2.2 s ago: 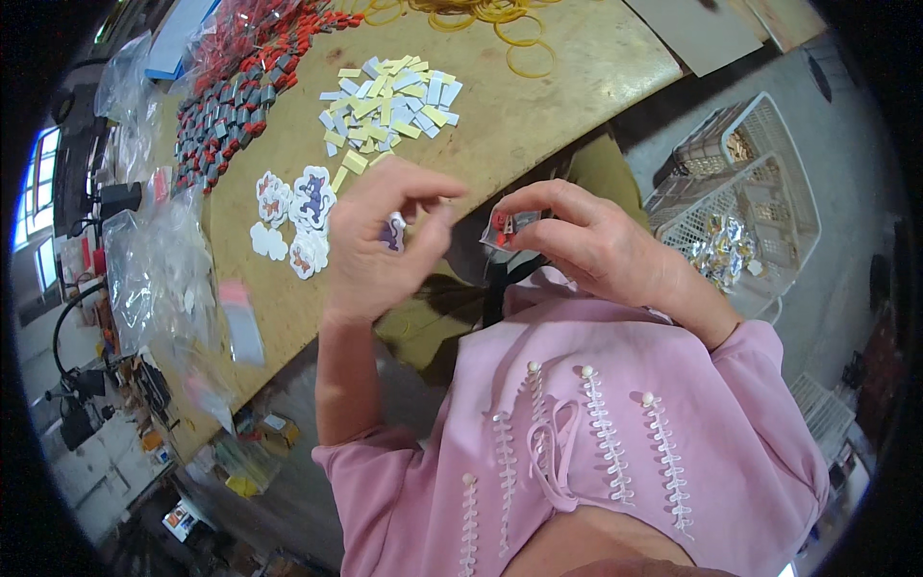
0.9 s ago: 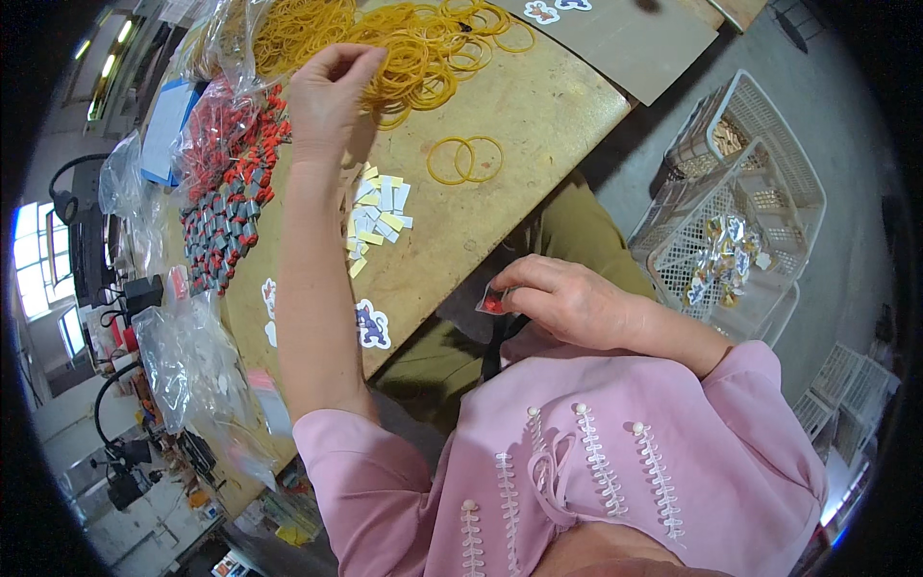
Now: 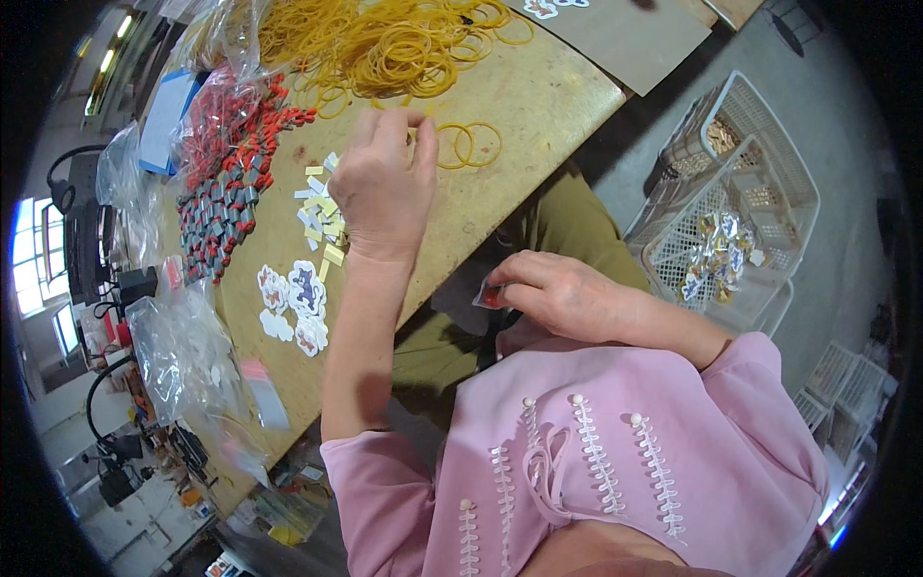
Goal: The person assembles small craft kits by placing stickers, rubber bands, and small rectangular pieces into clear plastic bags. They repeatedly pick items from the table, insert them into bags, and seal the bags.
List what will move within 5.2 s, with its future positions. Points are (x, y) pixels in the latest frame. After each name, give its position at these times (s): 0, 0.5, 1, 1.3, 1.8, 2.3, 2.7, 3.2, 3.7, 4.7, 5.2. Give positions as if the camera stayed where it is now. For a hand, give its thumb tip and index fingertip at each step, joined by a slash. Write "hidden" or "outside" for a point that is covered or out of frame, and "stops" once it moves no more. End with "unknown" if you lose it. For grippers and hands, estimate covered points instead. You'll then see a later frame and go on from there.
clear zip bag with kit parts: (487, 294) (490, 296) (492, 297) (483, 302) (440, 313) (447, 340) (431, 355) (411, 331) (429, 330) (440, 323) (478, 313)
small bunch of yellow rubber bands: (464, 144) (465, 133) (430, 142) (388, 188) (413, 295) (436, 345) (421, 345) (393, 345) (407, 342) (432, 335) (470, 319)
left hand: (429, 125)/(417, 125) (464, 150)/(446, 145) (432, 149)/(424, 154) (390, 170)/(385, 166) (419, 307)/(418, 296) (426, 374)/(425, 361) (435, 389)/(420, 365) (420, 337)/(400, 315) (410, 320)/(404, 311) (434, 318)/(428, 313) (456, 338)/(445, 342)
right hand: (513, 318)/(505, 302) (523, 342)/(508, 306) (518, 322)/(507, 302) (509, 309)/(502, 300) (451, 318)/(428, 315) (463, 354)/(437, 368) (455, 344)/(434, 344) (438, 325)/(419, 328) (446, 332)/(434, 322) (451, 300)/(448, 297) (486, 283)/(487, 280)

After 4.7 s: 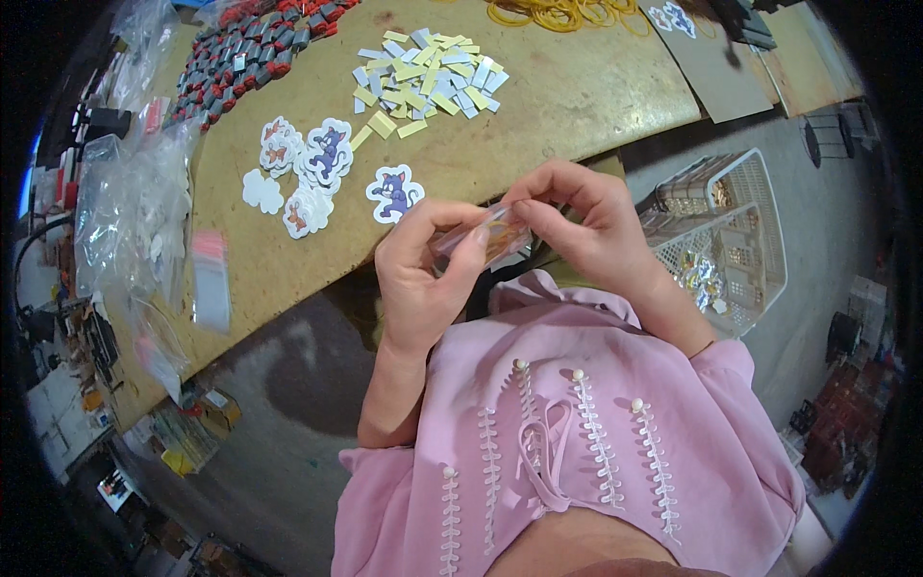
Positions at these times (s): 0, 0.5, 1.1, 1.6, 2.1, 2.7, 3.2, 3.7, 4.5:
clear zip bag with kit parts: (487, 235) (521, 242) hidden hidden hidden hidden hidden hidden hidden
small bunch of yellow rubber bands: (498, 238) (528, 239) hidden hidden hidden hidden hidden hidden hidden
clear zip bag: hidden hidden (214, 261) (208, 262) (423, 258) (471, 238) (502, 239) (489, 275) (478, 262)
purple cat sticker: (394, 193) (394, 193) (394, 193) (394, 193) (394, 193) (394, 193) (394, 193) (394, 193) (419, 208)
left hand: (481, 229)/(477, 221) (482, 263)/(474, 262) (223, 265)/(210, 261) (223, 279)/(223, 279) (419, 290)/(419, 270) (471, 269)/(464, 266) (502, 280)/(502, 278) (475, 298)/(464, 270) (413, 236)/(405, 207)
right hand: (513, 213)/(507, 210) (543, 213)/(541, 211) (701, 234)/(705, 232) (587, 215)/(581, 208) (434, 267)/(440, 291) (483, 261)/(493, 275) (519, 241)/(530, 262) (526, 298)/(514, 288) (516, 287)/(502, 275)

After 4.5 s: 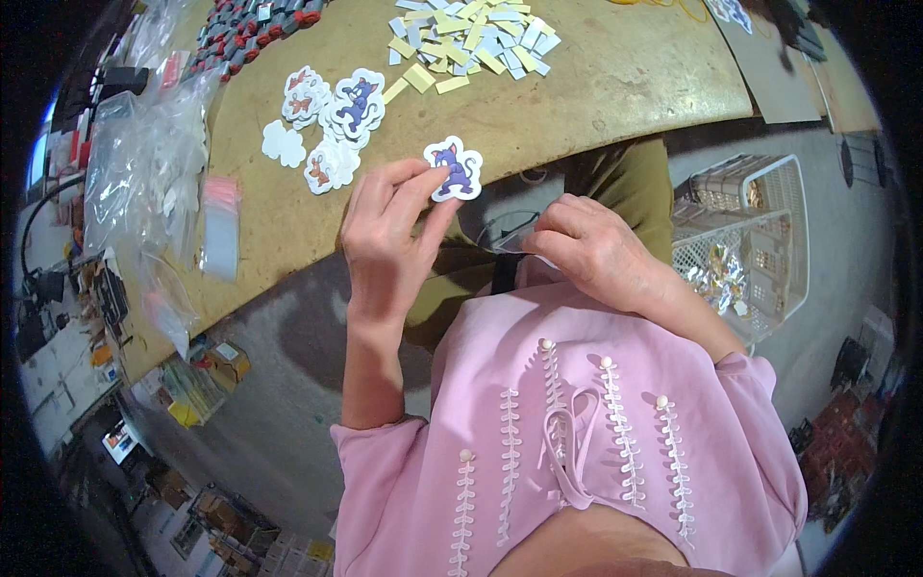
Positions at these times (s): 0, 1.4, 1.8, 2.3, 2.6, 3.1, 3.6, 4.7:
clear zip bag: (511, 232) (488, 254) (486, 256) (489, 245) stops
purple cat sticker: (453, 169) (477, 257) hidden hidden hidden hidden hidden hidden
brown mouse sticker: (323, 170) (323, 170) (323, 170) (323, 170) (326, 167) (325, 167) (294, 184) hidden
left hand: (444, 198)/(438, 166) (472, 270)/(471, 257) (450, 253)/(452, 247) (340, 186)/(324, 172) (331, 184)/(319, 173) (320, 182)/(316, 169) (295, 199)/(290, 189) (306, 107)/(306, 88)
right hand: (548, 263)/(535, 248) (512, 283)/(493, 266) (528, 277)/(505, 262) (529, 263)/(514, 248) stops

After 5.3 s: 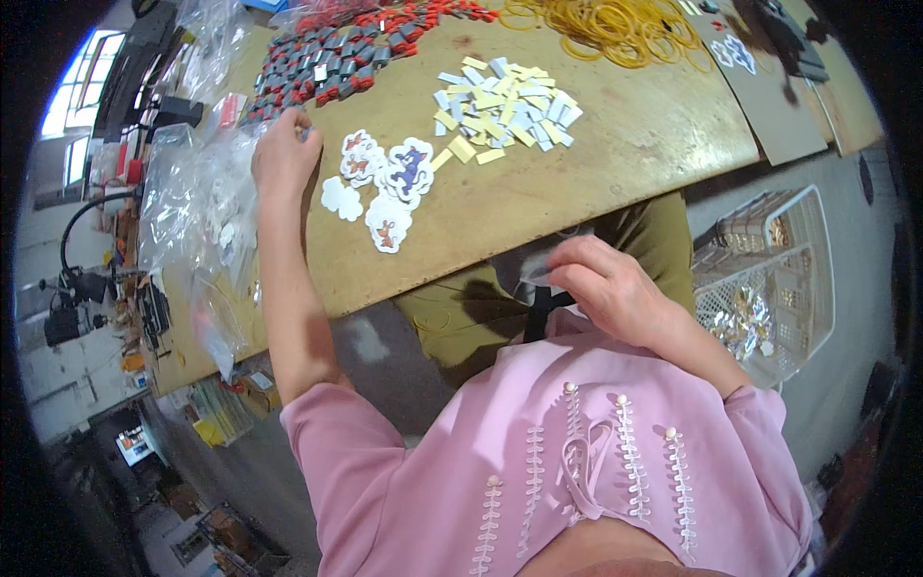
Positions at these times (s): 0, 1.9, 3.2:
clear zip bag: (535, 278) (550, 263) (580, 244)
left hand: (313, 128)/(301, 120) (532, 267)/(544, 245) (422, 21)/(415, 15)
right hand: (572, 294)/(559, 279) (568, 297)/(566, 278) (604, 280)/(601, 258)

